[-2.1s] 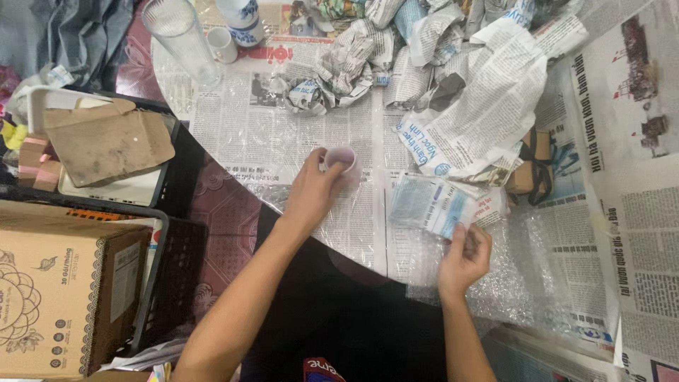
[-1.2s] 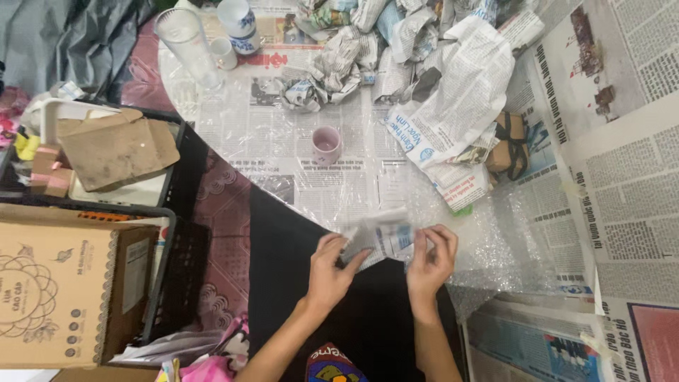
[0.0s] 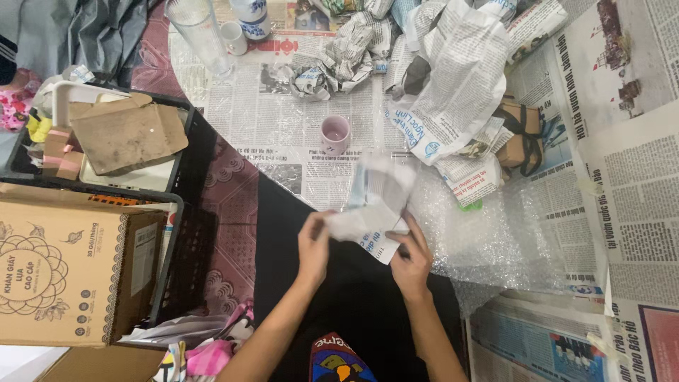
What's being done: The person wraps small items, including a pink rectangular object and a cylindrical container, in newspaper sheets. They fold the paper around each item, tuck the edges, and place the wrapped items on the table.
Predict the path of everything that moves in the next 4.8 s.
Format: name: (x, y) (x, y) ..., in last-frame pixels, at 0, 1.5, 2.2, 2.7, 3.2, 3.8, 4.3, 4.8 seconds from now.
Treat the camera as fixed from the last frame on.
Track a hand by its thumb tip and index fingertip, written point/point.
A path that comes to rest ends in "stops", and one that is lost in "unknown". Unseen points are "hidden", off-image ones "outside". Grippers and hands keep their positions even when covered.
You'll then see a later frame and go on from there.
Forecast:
small pink cup: (335, 135) (420, 124) (367, 202) (364, 205) (365, 206) (365, 204) (362, 199) (364, 198)
small newspaper sheet with light blue band: (373, 207) (342, 170) (351, 166) (365, 164) (367, 167) (370, 161) stops
left hand: (333, 223)/(336, 217) (302, 174)/(301, 171) (330, 215)/(328, 204) (348, 242)/(342, 226) (357, 223)/(351, 217) (360, 219)/(358, 209) (356, 215)/(349, 208) (358, 208)/(358, 210)
right hand: (388, 242)/(389, 235) (401, 145)/(423, 114) (364, 221)/(368, 189) (364, 220)/(371, 191) (365, 219)/(373, 192) (377, 193)/(393, 160) (415, 140)/(441, 104) (427, 137)/(444, 119)

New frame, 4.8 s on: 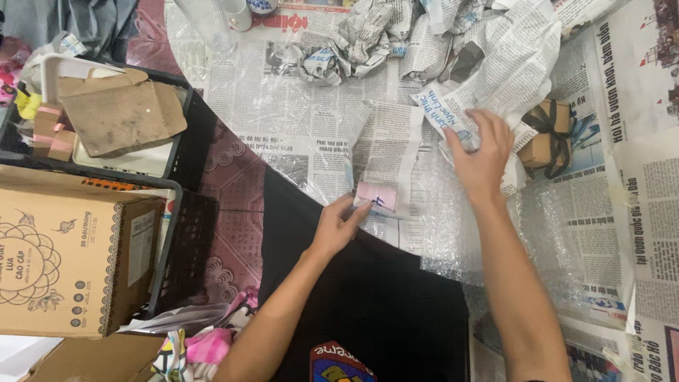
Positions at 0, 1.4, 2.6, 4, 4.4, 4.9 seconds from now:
small pink cup: (377, 197) (377, 199) (374, 212) (374, 214) hidden hidden
small newspaper sheet with light blue band: (382, 155) (381, 161) (363, 186) (367, 195) (386, 191) (387, 180)
large creased newspaper sheet with blue lettering: (496, 80) (457, 149) stops
left hand: (369, 207)/(369, 208) (370, 208)/(374, 209) (347, 207)/(350, 194) (372, 202)/(371, 174) (365, 214)/(372, 194) (353, 204)/(353, 182)
right hand: (448, 133)/(468, 113) (395, 205)/(403, 184) (386, 213)/(395, 190) (380, 212)/(402, 188) (392, 200)/(405, 181) (392, 186)/(403, 171)

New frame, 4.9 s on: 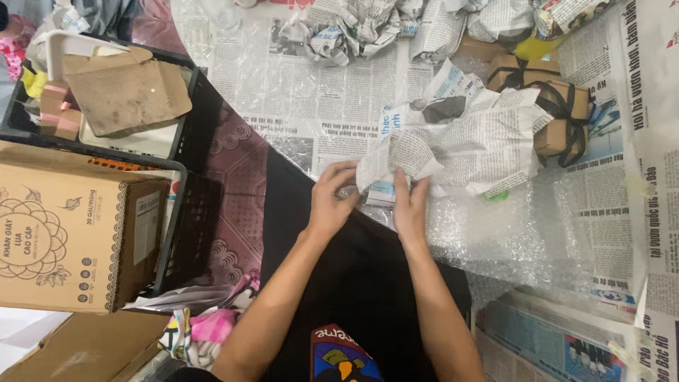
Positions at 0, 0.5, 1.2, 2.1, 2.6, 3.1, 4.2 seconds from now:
small newspaper sheet with light blue band: (395, 166) (389, 167) (380, 182) (385, 186) (385, 195) (380, 187) (379, 179)
left hand: (357, 190)/(358, 167) (359, 191)/(357, 171) (355, 196)/(386, 179) (374, 194)/(371, 163) (385, 186)/(388, 178) (373, 164)/(377, 166) (395, 198)/(382, 162)
right hand: (399, 173)/(412, 157) (395, 168)/(404, 158) (394, 171)/(389, 164) (399, 169)/(408, 165) (395, 173)/(387, 167) (387, 172)/(387, 173) (405, 173)/(406, 154)

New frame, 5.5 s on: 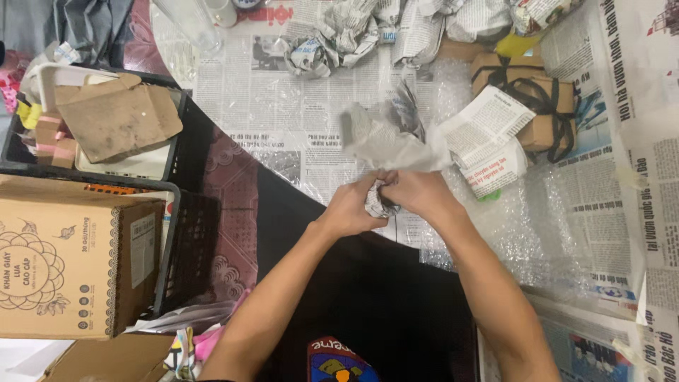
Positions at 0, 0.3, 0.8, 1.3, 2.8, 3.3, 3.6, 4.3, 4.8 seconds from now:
small newspaper sheet with light blue band: (379, 199) (380, 205) (376, 200) (338, 218) (394, 201) (396, 193) (390, 195) (386, 199) (394, 195)
large creased newspaper sheet with blue lettering: (395, 136) (395, 136) (395, 136) (403, 106) (376, 142) (376, 141) (377, 140) (375, 141) (389, 141)
left hand: (383, 221)/(380, 173) (384, 224)/(386, 174) (381, 221)/(383, 181) (352, 241)/(352, 210) (398, 239)/(388, 185) (389, 214)/(394, 182) (385, 218)/(387, 172) (388, 220)/(394, 178) (390, 221)/(402, 162)
right hand: (385, 191)/(385, 180) (389, 193)/(385, 167) (421, 145)/(496, 101) (416, 125)/(424, 111) (406, 221)/(409, 213) (419, 212)/(434, 193) (424, 229)/(433, 212) (386, 219)/(392, 204) (390, 219)/(384, 207)

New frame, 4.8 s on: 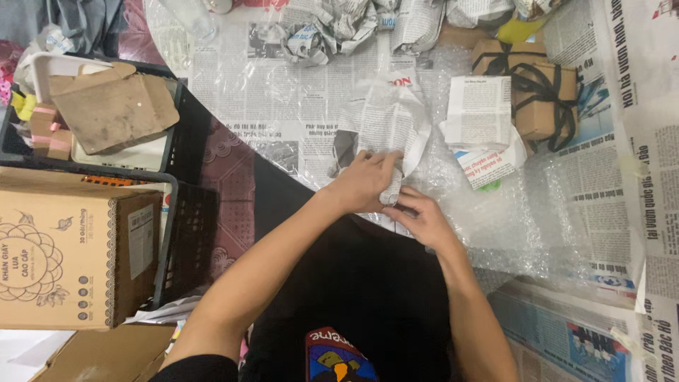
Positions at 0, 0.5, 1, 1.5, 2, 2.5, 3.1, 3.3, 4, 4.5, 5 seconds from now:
small newspaper sheet with light blue band: (389, 188) (381, 183) (380, 182) (382, 180) (379, 173) (367, 196) hidden hidden hidden hidden hidden
large creased newspaper sheet with blue lettering: (384, 133) (383, 136) (379, 135) (379, 151) (367, 145) (361, 172) (354, 175) (353, 172) (357, 171) (368, 182) (365, 181)
left hand: (386, 213)/(397, 154) (376, 224)/(385, 172) (380, 204)/(386, 167) (383, 202)/(380, 159) (350, 237)/(362, 239) (378, 222)/(375, 204) (367, 209)/(351, 178) (355, 192)/(350, 177) (356, 190)/(357, 186) (357, 191)/(362, 181) (378, 202)/(376, 187)
right hand: (385, 212)/(380, 199) (385, 201)/(385, 197) (385, 197)/(383, 189) (380, 173)/(382, 170) (399, 167)/(399, 159) (388, 183)/(387, 176) (371, 192)/(371, 191) (370, 194)/(370, 190) (378, 192)/(399, 173) (384, 187)/(379, 176) (388, 186)/(378, 173)

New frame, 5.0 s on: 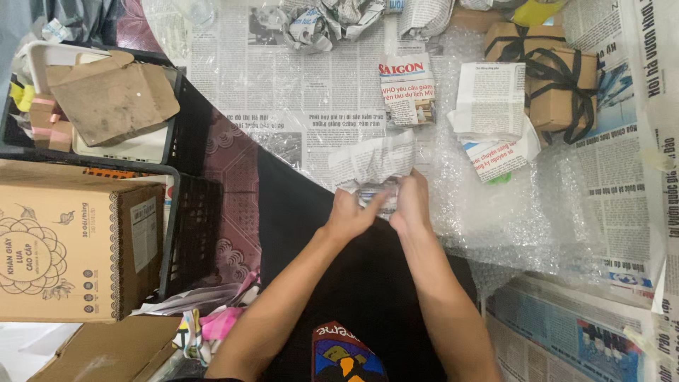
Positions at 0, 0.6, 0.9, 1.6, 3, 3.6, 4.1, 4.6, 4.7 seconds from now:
large creased newspaper sheet with blue lettering: (372, 170) (369, 164) (369, 171) (372, 179) (378, 184) (380, 184) (381, 186) (381, 194) (377, 195)
left hand: (386, 192)/(384, 177) (366, 160)/(370, 163) (374, 171)/(371, 171) (364, 181)/(372, 177) (365, 180)/(367, 164) (381, 181)/(378, 171) (373, 160)/(382, 161) (376, 176)/(378, 173) (368, 174)/(375, 174)
right hand: (397, 174)/(386, 160) (370, 189)/(376, 157) (379, 181)/(383, 159) (384, 180)/(381, 166) (380, 184)/(391, 158) (392, 179)/(395, 165) (377, 186)/(392, 169) (391, 178)/(390, 170) (392, 176)/(389, 167)

